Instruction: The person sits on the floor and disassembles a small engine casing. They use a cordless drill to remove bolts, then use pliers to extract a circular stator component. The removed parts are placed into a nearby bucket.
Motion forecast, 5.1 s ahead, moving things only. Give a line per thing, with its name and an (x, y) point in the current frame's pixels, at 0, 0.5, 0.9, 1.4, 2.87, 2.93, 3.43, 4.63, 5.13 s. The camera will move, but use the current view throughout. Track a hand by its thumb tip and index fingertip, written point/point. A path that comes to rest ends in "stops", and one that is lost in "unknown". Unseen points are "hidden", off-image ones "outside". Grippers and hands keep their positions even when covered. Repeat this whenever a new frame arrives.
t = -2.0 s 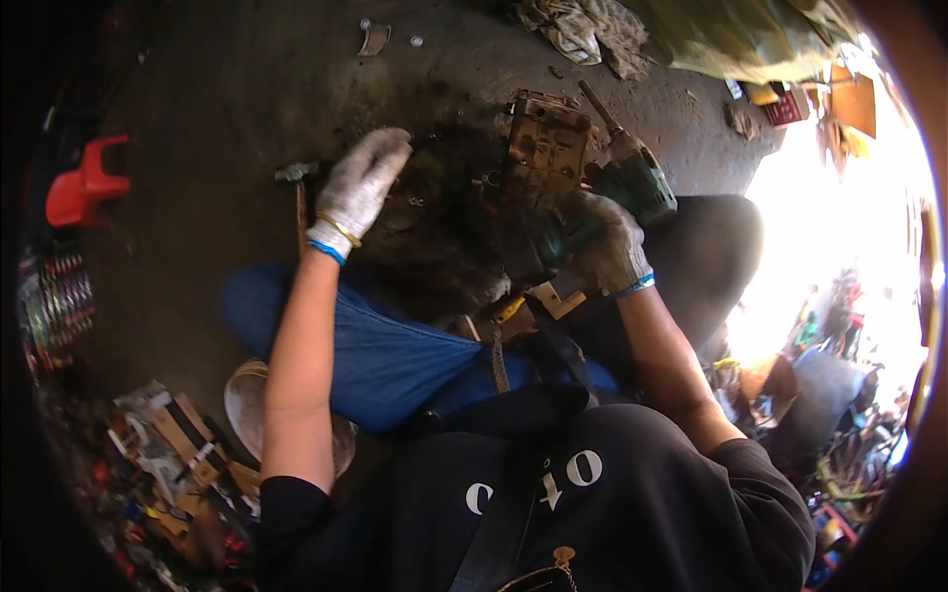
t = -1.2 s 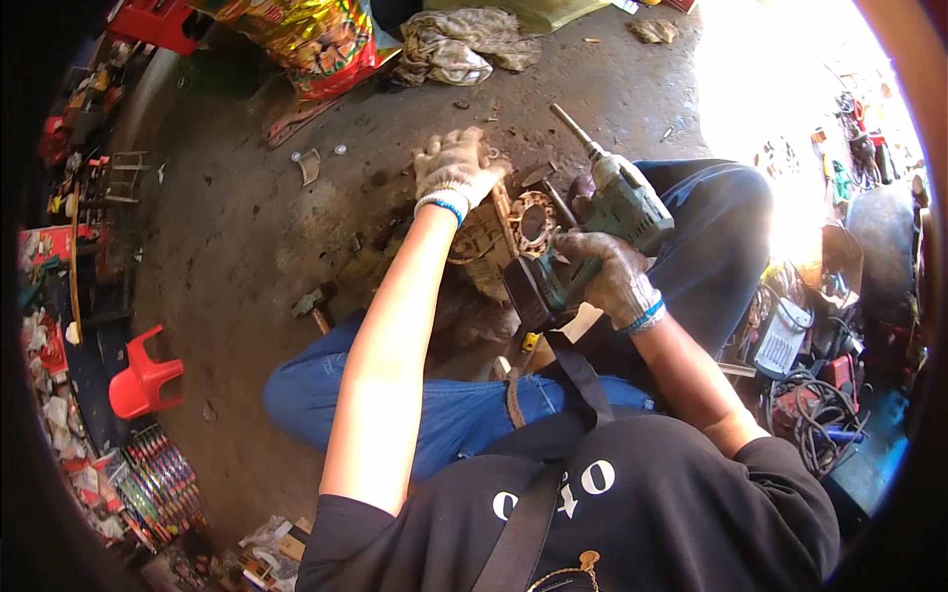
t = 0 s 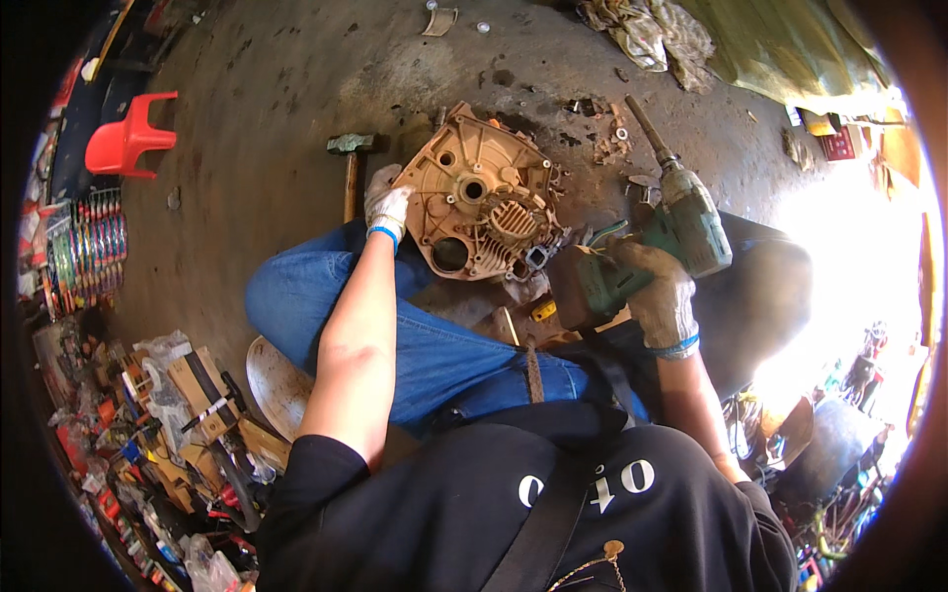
green cordless drill: (670, 241) (678, 242) (673, 240) (680, 246) (668, 239) (666, 241) (731, 234) (724, 330) (720, 354)
circular stator coil: (514, 219) (514, 228) (510, 229) (493, 247) (491, 273) (483, 271) (454, 280) (434, 294) (452, 294)
left hand: (409, 187)/(396, 168) (426, 195)/(403, 177) (469, 238)/(445, 201) (499, 253)/(506, 249) (477, 270)/(461, 263) (471, 269)/(456, 259) (437, 260)/(432, 246) (422, 291)/(406, 282) (445, 277)/(407, 251)
right hand: (626, 263)/(623, 255) (636, 264)/(629, 250) (637, 273)/(633, 239) (634, 267)/(637, 245) (632, 251)/(619, 248) (630, 246)/(617, 243) (683, 258)/(688, 226) (714, 314)/(713, 317) (690, 325)/(701, 322)

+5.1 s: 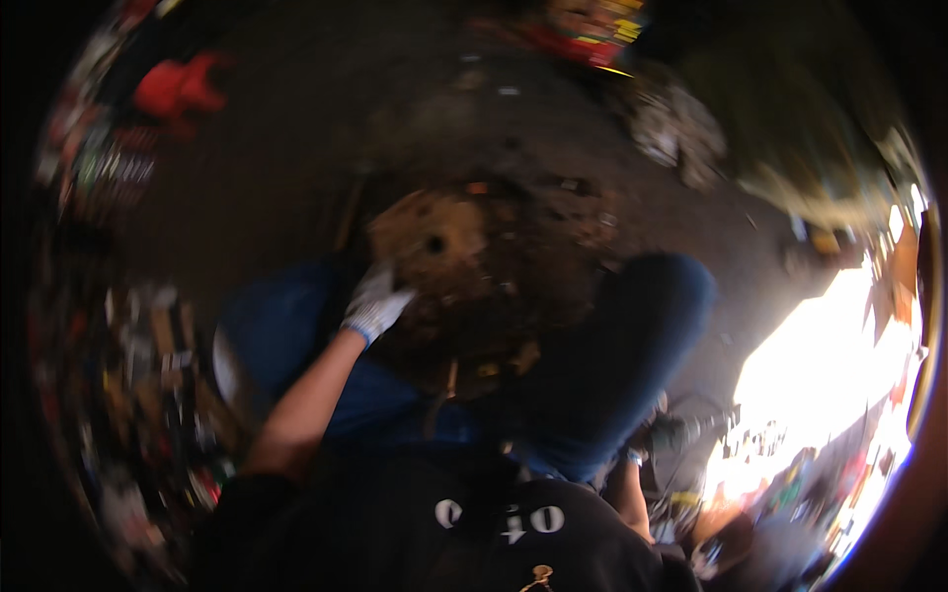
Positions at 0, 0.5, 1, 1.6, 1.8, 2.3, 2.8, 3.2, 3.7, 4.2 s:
orange-handled pliers: hidden hidden hidden hidden hidden hidden hidden hidden (186, 323) (408, 170)
left hand: (412, 290)/(389, 259) (189, 347)/(168, 342) (247, 408)/(231, 415) (288, 353)/(288, 350) (319, 358)/(323, 360) (334, 370)/(338, 378) (334, 374)/(336, 380) (335, 378)/(336, 384) (178, 349)/(173, 350) (359, 197)/(368, 197)
right hand: (645, 399)/(659, 399) (543, 292)/(553, 272) (513, 311)/(523, 293) (496, 307)/(504, 288) (508, 306)/(517, 289) (523, 309)/(534, 293) (538, 312)/(549, 295) (597, 275)/(608, 255) (537, 219)/(543, 195) (428, 292)/(437, 244)

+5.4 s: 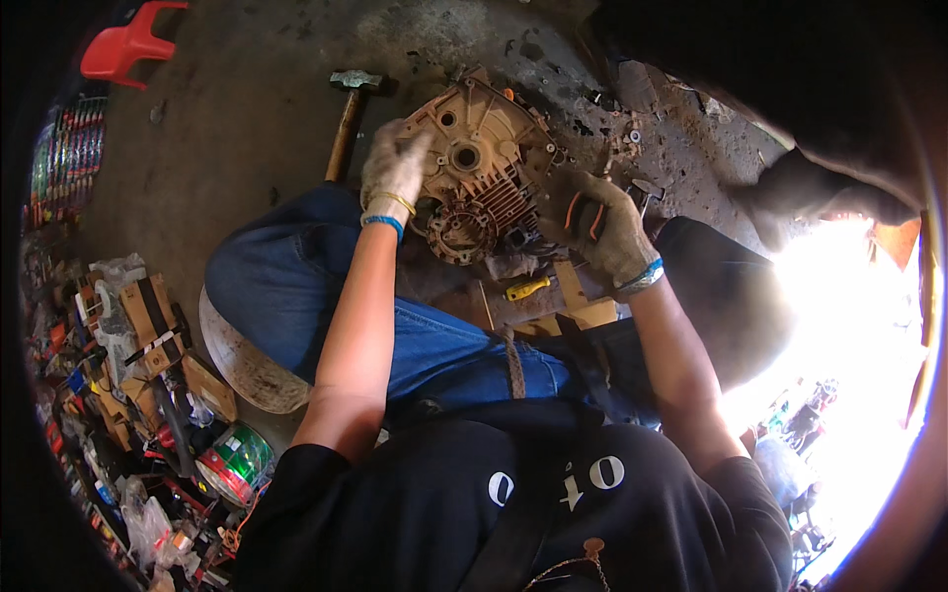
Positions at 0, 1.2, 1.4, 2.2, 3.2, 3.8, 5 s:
rusty engine casing: (471, 160) (498, 127) (514, 125) (480, 149) (483, 151) (488, 149) (455, 118)
circular stator coil: (461, 232) hidden hidden (460, 213) (463, 218) (474, 219) hidden
orange-handled pliers: (592, 200) (575, 231) (583, 242) (599, 233) (590, 222) (546, 213) (505, 197)
left hand: (428, 137)/(402, 128) (487, 152)/(482, 158) (497, 147)/(499, 153) (414, 151)/(405, 154) (419, 156)/(412, 157) (430, 157)/(417, 160) (464, 149)/(446, 143)
right hand: (587, 179)/(560, 174) (584, 209)/(567, 216) (564, 248)/(576, 239) (575, 230)/(573, 227) (572, 231)/(571, 232) (543, 246)/(550, 223) (531, 227)/(545, 224)

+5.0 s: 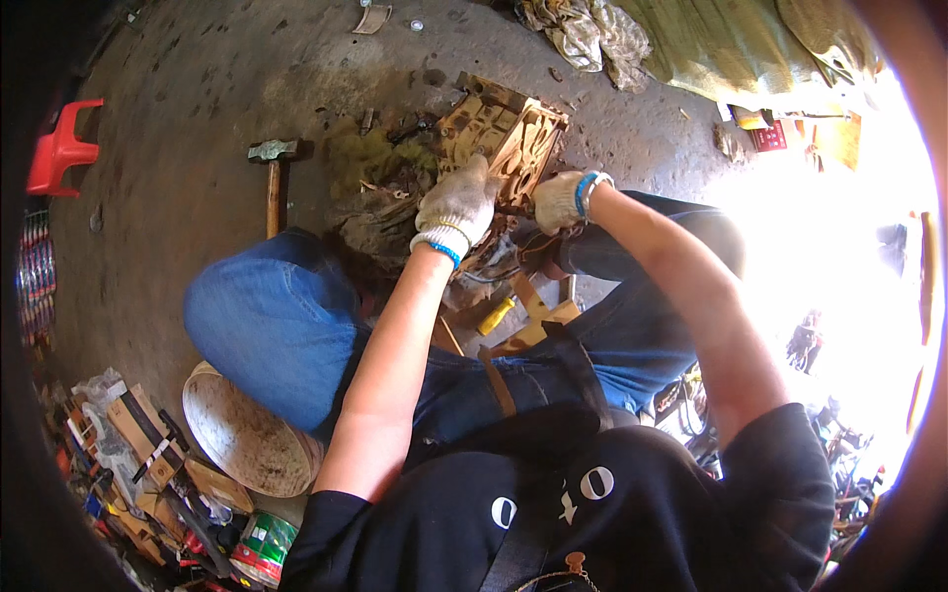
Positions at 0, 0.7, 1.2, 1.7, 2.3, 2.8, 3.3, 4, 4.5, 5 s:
rusty engine casing: (504, 151) (504, 156) (502, 149) (498, 159) (486, 164) (462, 178) stops
circular stator coil: hidden hidden (448, 224) (447, 225) (459, 224) (442, 227) (417, 175) (402, 178) (428, 181) (437, 216)
orange-handled pliers: (529, 212) (501, 223) (487, 228) (488, 224) (497, 220) (487, 208) (511, 221) (508, 248) (496, 250) (488, 248)
left hand: (503, 176)/(476, 173) (485, 159)/(449, 167) (477, 148)/(443, 159) (467, 145)/(435, 155) (456, 215)/(400, 174) (431, 235)/(407, 222) (388, 170)/(398, 167) (379, 223)/(407, 185) (423, 208)/(419, 198) (451, 215)/(436, 214)
right hand: (559, 231)/(565, 227) (522, 263)/(531, 257) (493, 245)/(499, 224) (492, 241)/(500, 210) (497, 240)/(500, 242) (506, 234)/(496, 227) (527, 255)/(508, 248) (508, 278)/(489, 268) (502, 290)/(482, 270) (514, 287)/(482, 267)

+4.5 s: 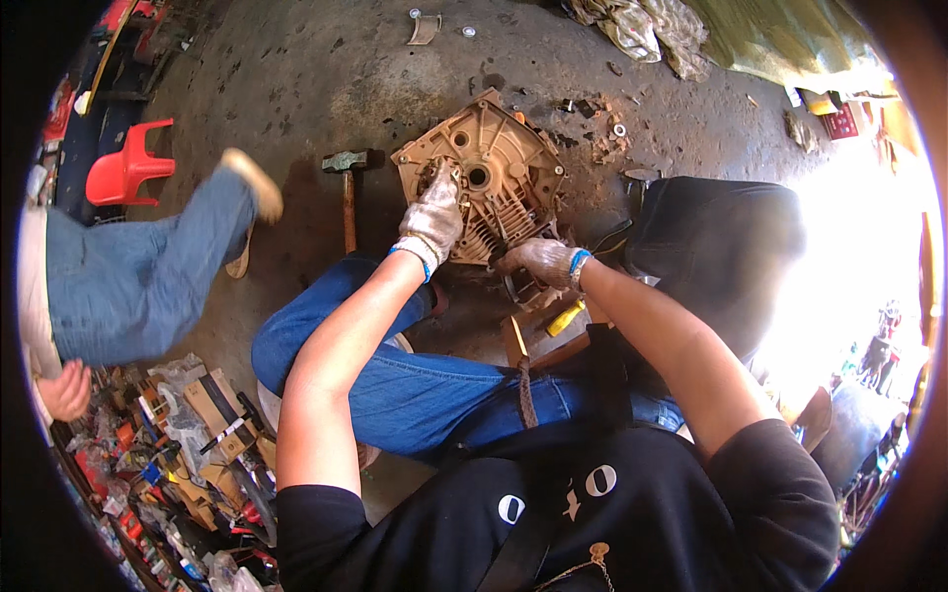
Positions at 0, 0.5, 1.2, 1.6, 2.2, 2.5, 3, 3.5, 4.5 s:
circular stator coil: (443, 185) (453, 220) (429, 200) (434, 208) (431, 227) (433, 226) (456, 232) (460, 225) (479, 224)
orange-handled pliers: (515, 252) (511, 250) (488, 251) (478, 251) (480, 237) (480, 231) (489, 237) (503, 231) (484, 204)
left hand: (438, 212)/(437, 203) (465, 218)/(454, 218) (409, 212)/(425, 197) (425, 227)/(439, 208) (423, 255)/(430, 237) (424, 249)/(431, 233) (432, 238)/(428, 239) (473, 222)/(449, 227) (438, 227)/(446, 225)
right hand: (520, 295)/(503, 274) (541, 292)/(504, 270) (507, 289)/(487, 281) (471, 262)/(462, 261) (476, 212)/(465, 233) (477, 209)/(474, 227) (478, 221)/(477, 233) (481, 218)/(476, 231) (501, 215)/(508, 206)

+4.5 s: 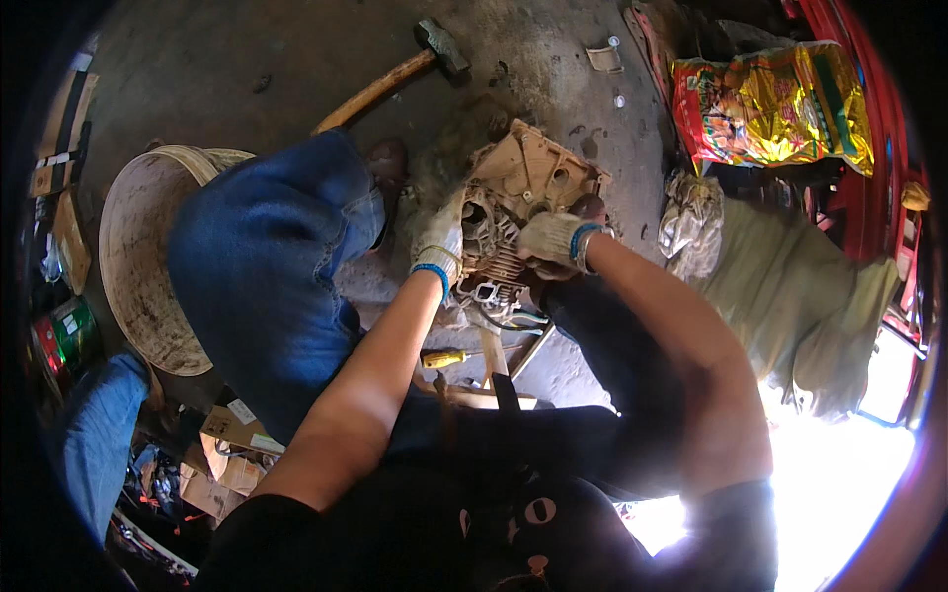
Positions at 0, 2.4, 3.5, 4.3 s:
orange-handled pliers: (521, 234) (505, 264) (523, 245) (480, 262)
left hand: (451, 191)/(446, 189) (470, 183)/(468, 180) (485, 199)/(489, 197) (459, 195)/(465, 197)
right hand: (526, 258)/(536, 256) (503, 258)/(494, 261) (537, 264)/(529, 260) (484, 239)/(466, 242)

